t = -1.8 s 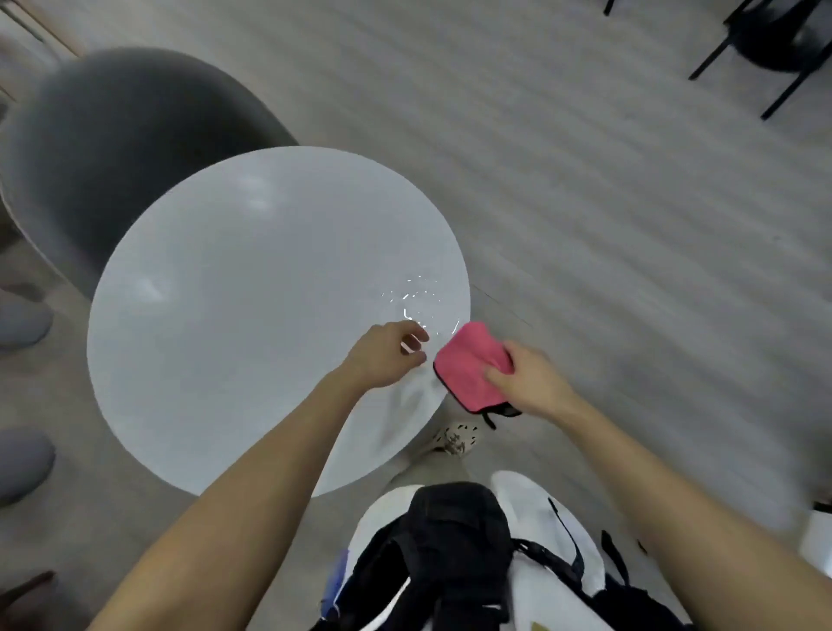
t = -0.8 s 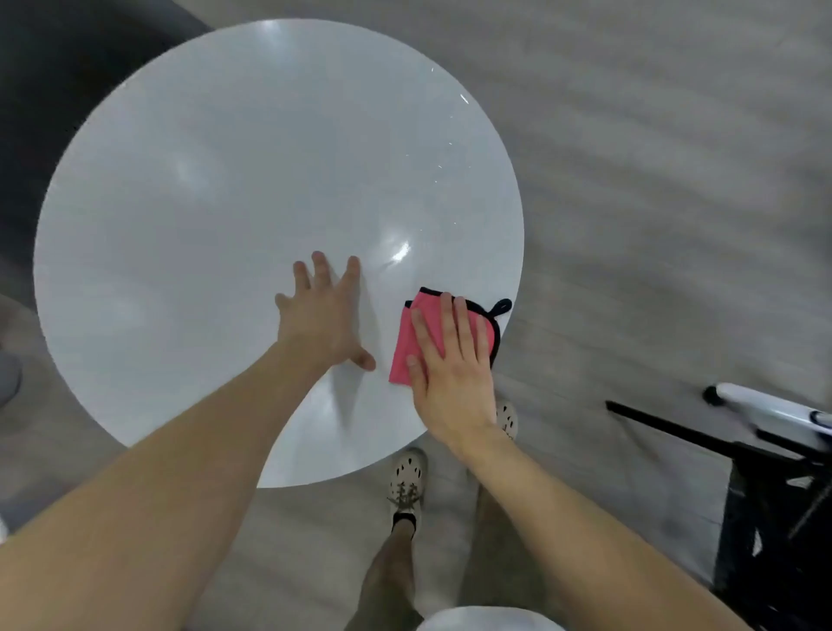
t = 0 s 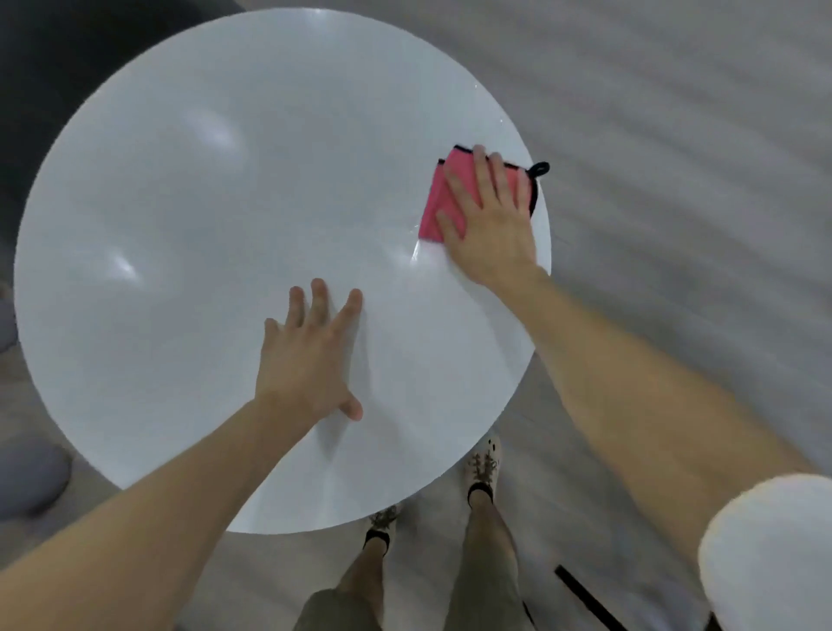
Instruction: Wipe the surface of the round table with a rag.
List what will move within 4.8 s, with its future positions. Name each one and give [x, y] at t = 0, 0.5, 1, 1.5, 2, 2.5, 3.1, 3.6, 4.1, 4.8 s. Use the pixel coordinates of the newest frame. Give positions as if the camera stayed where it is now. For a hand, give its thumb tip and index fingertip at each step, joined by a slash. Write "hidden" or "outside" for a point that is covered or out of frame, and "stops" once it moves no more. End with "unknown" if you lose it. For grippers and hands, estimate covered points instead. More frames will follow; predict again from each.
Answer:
pink rag with black trim: [474, 196] [448, 168] [403, 277] [458, 218] [429, 248] [346, 188] [321, 131] [311, 69] [399, 59] [186, 70]
left hand: [368, 418]/[355, 284] [367, 414]/[352, 279] [370, 412]/[344, 270] [326, 358]/[304, 253] [243, 325]/[218, 200] [241, 321]/[216, 198] [267, 279]/[221, 178] [331, 249]/[274, 123] [333, 238]/[273, 113] [158, 328]/[68, 278]
right hand: [445, 208]/[452, 165] [421, 189]/[420, 139] [381, 291]/[380, 238] [425, 230]/[445, 181] [387, 264]/[417, 209] [317, 204]/[327, 157] [288, 149]/[290, 103] [278, 79]/[281, 33] [370, 68]/[385, 29] [149, 83]/[160, 40]

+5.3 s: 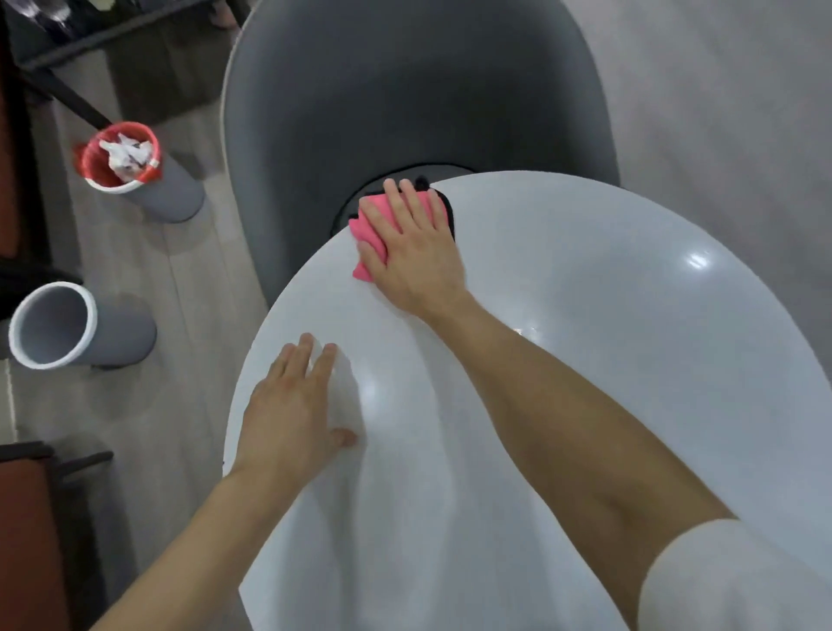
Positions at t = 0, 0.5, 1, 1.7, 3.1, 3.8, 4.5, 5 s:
pink rag with black trim: [397, 229] [794, 361] [799, 391] outside outside [719, 419] [598, 485] [475, 322]
left hand: [367, 426]/[334, 330] [628, 429]/[627, 360] [673, 529]/[723, 392] outside/[707, 536] [406, 546]/[398, 535] [386, 571]/[405, 459] [399, 572]/[414, 456] [387, 568]/[391, 448]
right hand: [365, 236]/[371, 199] [761, 348]/[792, 314] [772, 381]/[789, 338] outside outside/[397, 590] [670, 404]/[714, 367] [550, 480]/[584, 431] [437, 336]/[447, 285]

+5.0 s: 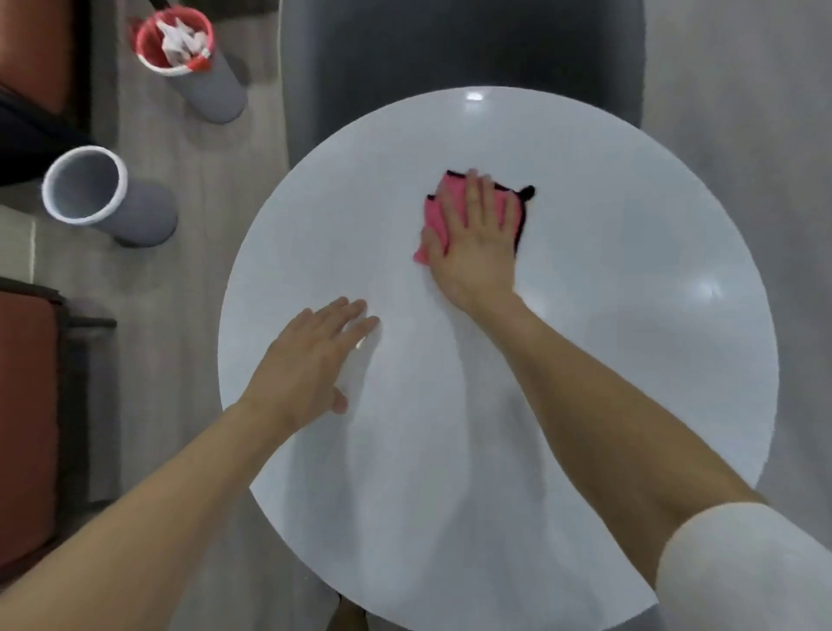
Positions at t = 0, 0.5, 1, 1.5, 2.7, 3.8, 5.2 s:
pink rag with black trim: [471, 219] [462, 177] [457, 326] [311, 247] [312, 466] [204, 313] [246, 400]
left hand: [345, 410]/[371, 310] [346, 401]/[312, 343] [263, 327]/[262, 333] [195, 262]/[230, 257] [254, 190]/[243, 184] [321, 178]/[331, 193] [311, 233]/[315, 270]
right hand: [433, 222]/[453, 181] [422, 176]/[453, 138] [420, 347]/[426, 293] [269, 237]/[310, 205] [307, 422]/[354, 454] [205, 306]/[208, 312] [236, 397]/[243, 402]

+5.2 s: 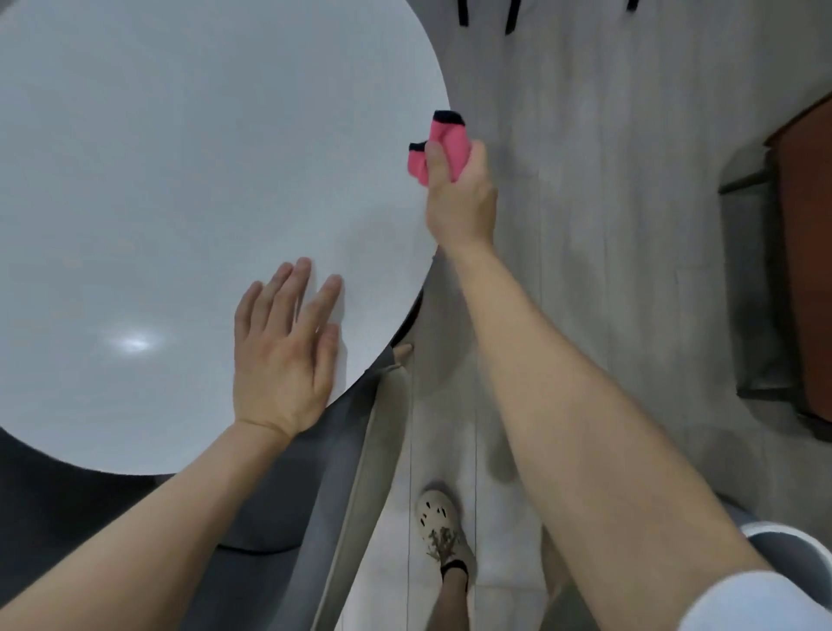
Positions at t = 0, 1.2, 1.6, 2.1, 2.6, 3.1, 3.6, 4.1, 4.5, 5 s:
pink rag with black trim: [442, 151] [433, 149] [427, 107] [400, 42] outside [399, 15] outside outside [78, 5] [75, 3]
left hand: [323, 319]/[327, 272] [318, 323]/[324, 275] [348, 164]/[342, 145] [349, 71]/[334, 32] [353, 77]/[326, 33] [353, 75]/[322, 32] outside outside outside outside/[147, 9]
right hand: [444, 146]/[455, 159] [427, 148]/[459, 142] [424, 87]/[441, 100] [390, 27]/[399, 36] outside outside outside outside outside outside/[45, 1]

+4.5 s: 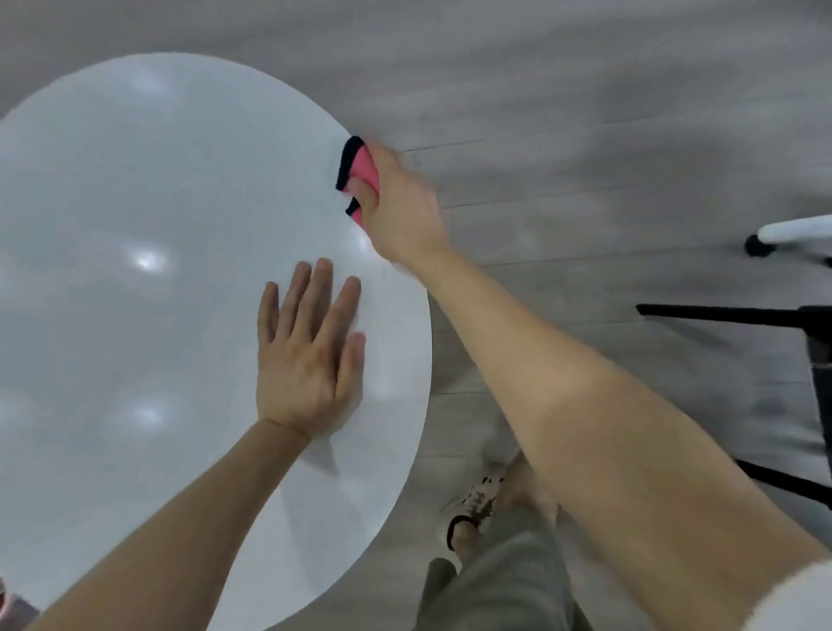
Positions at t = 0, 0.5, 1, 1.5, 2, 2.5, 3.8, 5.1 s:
pink rag with black trim: [360, 176] [352, 180] [345, 172] [295, 115] [182, 88] [64, 135] outside outside
left hand: [349, 329]/[344, 277] [349, 330]/[345, 279] [272, 221]/[247, 194] [282, 170]/[177, 143] [279, 180]/[181, 148] [233, 147]/[153, 148] [106, 169]/outside outside
right hand: [363, 179]/[376, 135] [342, 182]/[361, 132] [320, 171]/[341, 132] [275, 109]/[284, 91] [167, 87]/[156, 73] [58, 134]/[43, 130] [9, 163]/outside outside

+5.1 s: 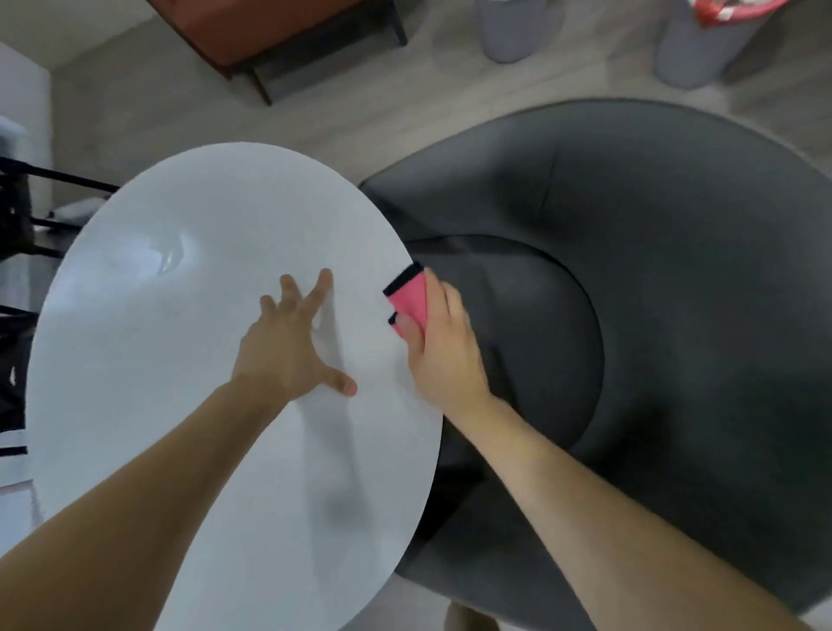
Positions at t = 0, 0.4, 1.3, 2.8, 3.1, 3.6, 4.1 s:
pink rag with black trim: [408, 299] [399, 264] [404, 268] outside hidden hidden hidden
left hand: [364, 394]/[327, 261] [365, 389]/[323, 259] [362, 388]/[321, 259] outside unknown
right hand: [401, 314]/[429, 266] [397, 277]/[406, 233] [402, 288]/[414, 244] outside unknown

